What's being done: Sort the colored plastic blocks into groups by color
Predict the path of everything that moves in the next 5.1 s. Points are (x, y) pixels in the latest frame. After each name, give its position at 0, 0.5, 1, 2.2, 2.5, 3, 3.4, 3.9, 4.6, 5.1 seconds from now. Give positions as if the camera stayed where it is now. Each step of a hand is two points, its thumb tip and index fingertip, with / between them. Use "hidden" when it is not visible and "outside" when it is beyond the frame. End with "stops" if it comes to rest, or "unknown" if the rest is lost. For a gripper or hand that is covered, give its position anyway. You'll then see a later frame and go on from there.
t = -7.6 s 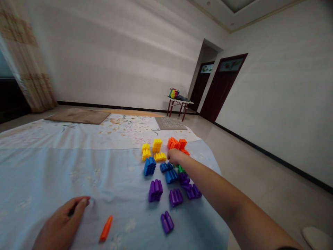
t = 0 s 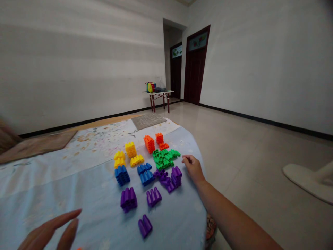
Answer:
right hand: (184, 158)/(182, 157) (183, 158)/(181, 158) (183, 158)/(180, 159) (182, 159)/(180, 159) (182, 159)/(180, 159) (180, 161)/(178, 161) (178, 165)/(175, 165) (177, 166)/(174, 166) stops

